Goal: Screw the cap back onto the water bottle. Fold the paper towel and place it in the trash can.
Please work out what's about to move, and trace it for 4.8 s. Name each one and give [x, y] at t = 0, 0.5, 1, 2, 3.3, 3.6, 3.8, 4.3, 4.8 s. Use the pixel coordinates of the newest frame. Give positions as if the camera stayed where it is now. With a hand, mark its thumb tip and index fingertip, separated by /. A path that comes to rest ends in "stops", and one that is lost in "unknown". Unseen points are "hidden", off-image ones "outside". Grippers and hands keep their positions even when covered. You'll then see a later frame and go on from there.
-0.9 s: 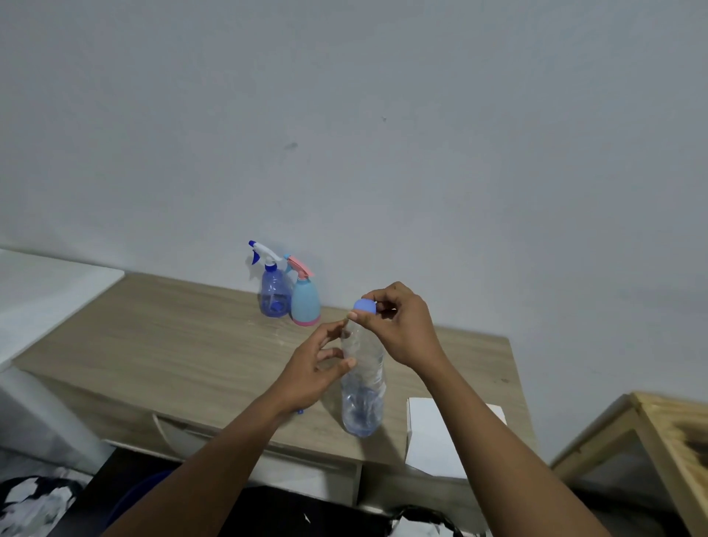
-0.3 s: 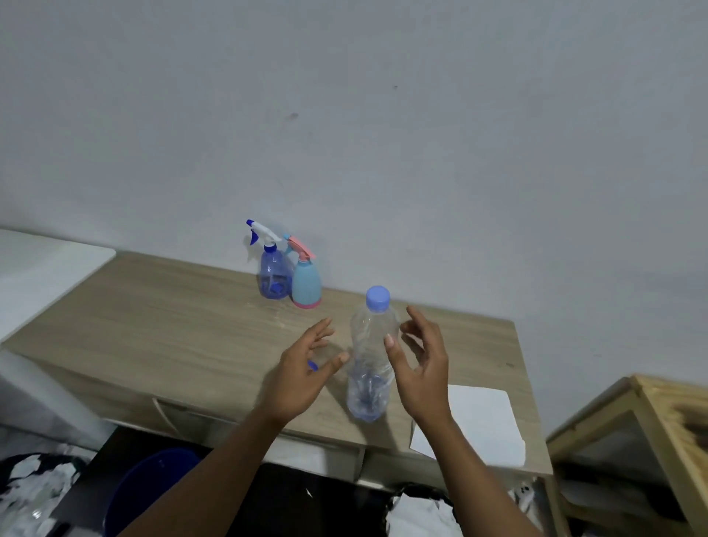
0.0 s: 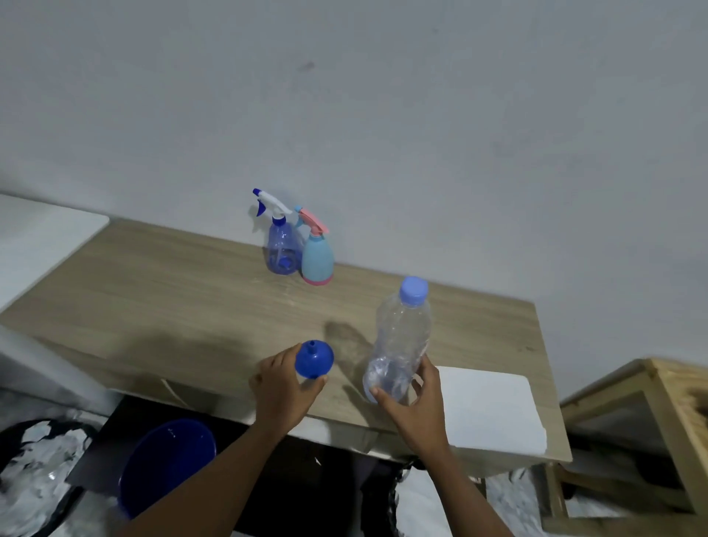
clear plastic water bottle: [398, 344] [411, 318] [411, 239] [405, 235] stops
blue bottle cap: [414, 290] [451, 272] [426, 191] [415, 177] stops
small blue funnel: [314, 359] [304, 322] [350, 268] [354, 279] stops
white paper towel: [489, 410] [489, 410] [489, 410] [476, 405] [504, 418] [508, 412] [508, 407] [507, 374] [421, 358]
left hand: [328, 378]/[304, 349] [318, 354]/[309, 327] [355, 288]/[351, 273] [434, 395]/[427, 382] [469, 402]/[463, 410] [465, 395]/[464, 403] [462, 389]/[453, 388] [470, 383]/[465, 350] [374, 355]/[369, 319]
right hand: [372, 392]/[409, 350] [365, 359]/[400, 337] [379, 278]/[406, 267] [511, 413]/[518, 401] [548, 439]/[544, 439] [555, 422]/[548, 422] [559, 406]/[560, 405] [546, 385]/[543, 359] [459, 348]/[456, 323]

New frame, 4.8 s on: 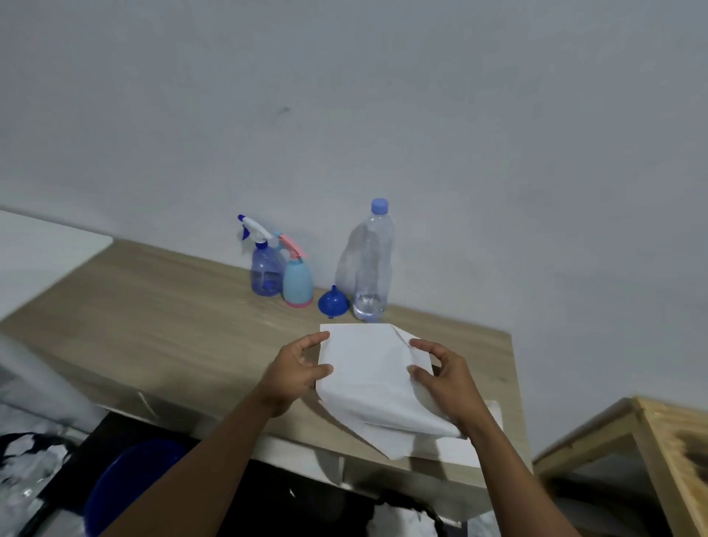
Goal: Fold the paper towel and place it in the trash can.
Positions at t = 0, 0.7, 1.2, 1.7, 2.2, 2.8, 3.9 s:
white paper towel: [374, 376] [237, 340] [208, 327] [213, 330] [252, 334] [323, 383] [208, 344]
left hand: [329, 371]/[329, 337] [214, 340]/[225, 313] [199, 326]/[199, 310] [215, 325]/[220, 315] [255, 333]/[259, 318] [320, 380]/[321, 360] [208, 342]/[209, 324]
right hand: [410, 368]/[409, 343] [276, 349]/[293, 315] [256, 325]/[270, 312] [224, 328]/[242, 313] [266, 339]/[282, 321] [332, 387]/[352, 367] [217, 346]/[238, 328]

